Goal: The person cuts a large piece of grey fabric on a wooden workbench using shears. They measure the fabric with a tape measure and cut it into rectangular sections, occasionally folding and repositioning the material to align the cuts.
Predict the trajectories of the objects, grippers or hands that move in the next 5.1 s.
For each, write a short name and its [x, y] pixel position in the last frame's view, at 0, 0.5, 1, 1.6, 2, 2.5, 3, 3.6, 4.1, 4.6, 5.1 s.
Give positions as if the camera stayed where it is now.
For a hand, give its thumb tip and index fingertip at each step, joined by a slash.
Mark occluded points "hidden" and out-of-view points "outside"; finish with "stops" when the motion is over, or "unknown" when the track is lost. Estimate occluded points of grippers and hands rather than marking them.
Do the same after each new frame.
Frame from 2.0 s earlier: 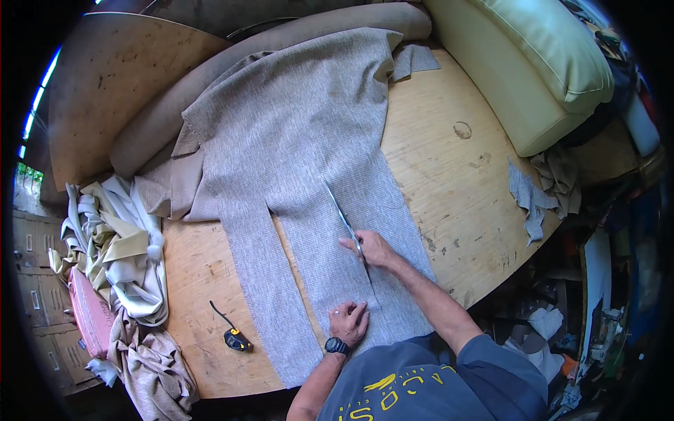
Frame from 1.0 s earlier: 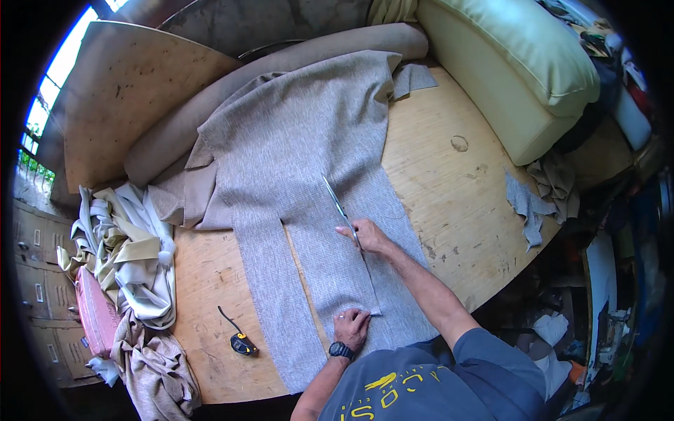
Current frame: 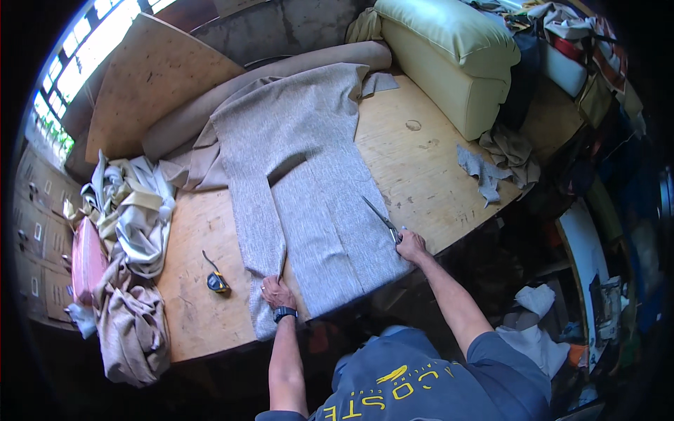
large grey fabric: [300, 174] [317, 196] [326, 197] [312, 181] [321, 190] [323, 167] [315, 161] [320, 160] [302, 177] [297, 210] [293, 195]
metal shears: [389, 224] [434, 291] [430, 306] [442, 298] [446, 218] [440, 172] stops
left hand: [282, 281]/[278, 279] [325, 330]/[319, 329] [335, 358]/[330, 355] [335, 318]/[330, 323] [319, 366]/[310, 369] [401, 262]/[394, 263] [391, 310]/[384, 309] [355, 310]/[356, 308] [352, 298]/[352, 298] [356, 312]/[357, 311] [368, 331]/[369, 328]
right hand: [401, 245]/[403, 239] [433, 312]/[440, 306] [434, 326]/[437, 321] [444, 318]/[458, 310] [454, 242]/[462, 234] [425, 164]/[426, 166] [362, 125]/[358, 127] [416, 297]/[401, 306] [379, 252]/[373, 265] [336, 179]/[339, 174] [375, 314]/[375, 312]

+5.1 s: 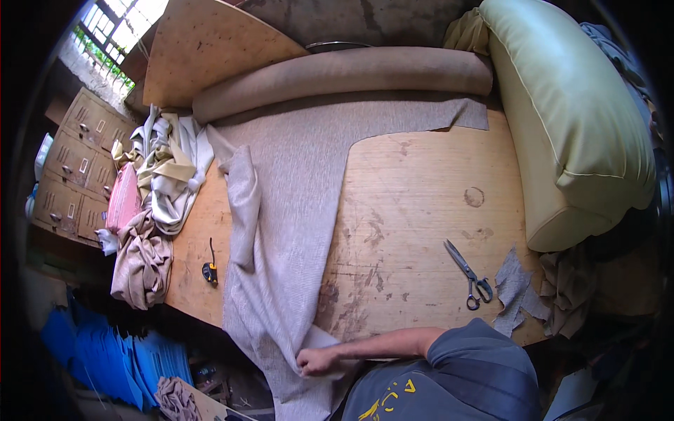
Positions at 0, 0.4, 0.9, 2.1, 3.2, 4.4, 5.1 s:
large grey fabric: [290, 232] [273, 293] [273, 341] [260, 279] [330, 228] [370, 265] [356, 269]
left hand: [293, 379]/[300, 375] outside outside outside/[277, 405] [284, 338]/[277, 335] [318, 354]/[318, 348] [289, 343]/[307, 332]
right hand: [303, 373]/[308, 370] [317, 278]/[312, 284] [291, 90]/[286, 95] [241, 113]/[240, 123] [400, 271]/[407, 277] [395, 352]/[405, 349] [379, 377]/[381, 379]

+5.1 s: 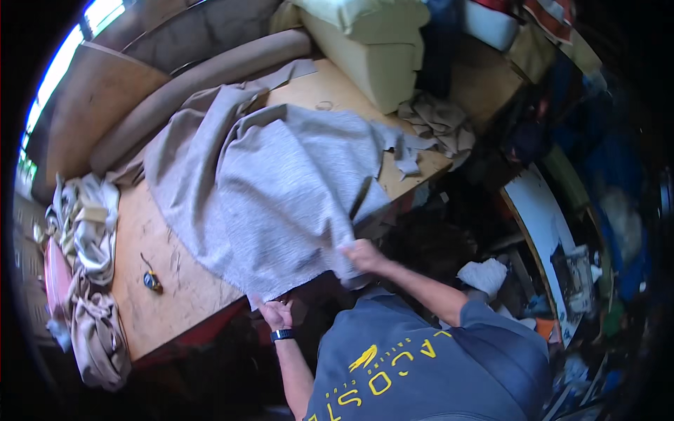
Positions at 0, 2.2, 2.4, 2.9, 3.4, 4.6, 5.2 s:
large grey fabric: [269, 189] [186, 167] [198, 175] [217, 174] [211, 190] [232, 216] [219, 214]
right hand: [341, 249]/[347, 258] outside [280, 22]/[285, 24] [334, 159]/[332, 157] [310, 154]/[310, 154] [367, 209]/[372, 202] [339, 231]/[342, 220]

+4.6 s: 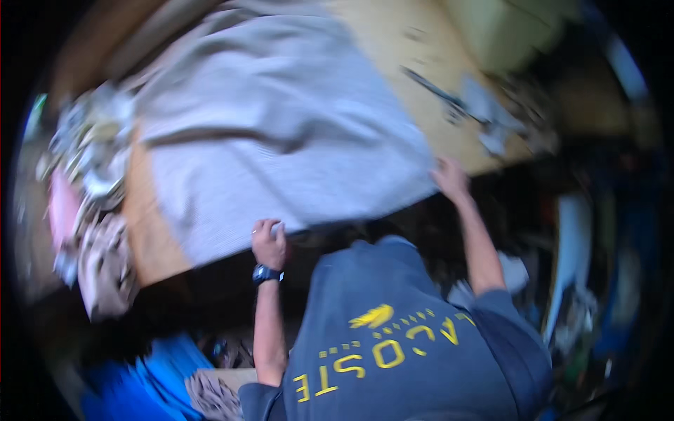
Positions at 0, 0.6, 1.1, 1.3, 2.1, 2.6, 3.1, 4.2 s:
large grey fabric: [274, 137] [257, 132] [273, 124] [273, 122] [302, 132] [291, 130] stops
metal shears: [444, 98] [444, 98] [444, 98] [444, 98] [444, 98] [444, 98] [441, 96] [423, 243]
black and yellow tape measure: hidden hidden hidden [158, 272] [347, 247] [307, 219] [300, 223] [304, 214]
left hand: [285, 227]/[278, 222] [171, 215]/[161, 204] [154, 218]/[154, 215] [142, 271]/[156, 256] [358, 246]/[347, 242] [314, 215]/[308, 216] [309, 217]/[305, 217] [310, 212]/[305, 210]
right hand: [432, 171]/[439, 163] [396, 187]/[404, 175] [400, 221]/[402, 219] [397, 202]/[398, 200] [401, 209]/[402, 210] [431, 188]/[439, 183] [454, 124]/[458, 115] [414, 262]/[419, 265]

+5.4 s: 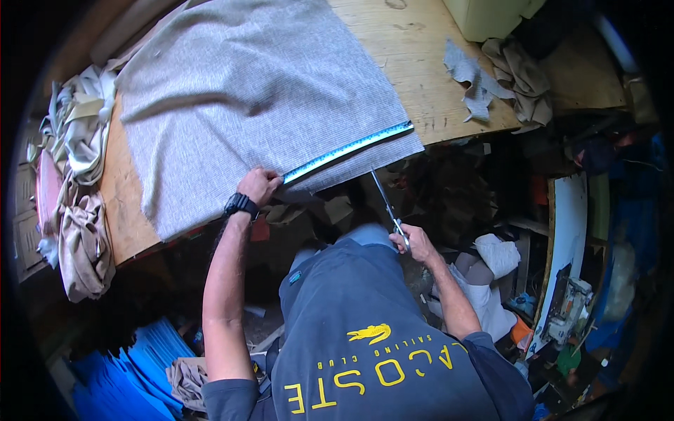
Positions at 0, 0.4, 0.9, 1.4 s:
metal shears: [391, 210] [388, 211] [385, 210] [380, 197]
right hand: [389, 237]/[398, 242] [387, 237]/[396, 242] [382, 236]/[390, 241] [378, 225]/[389, 232]

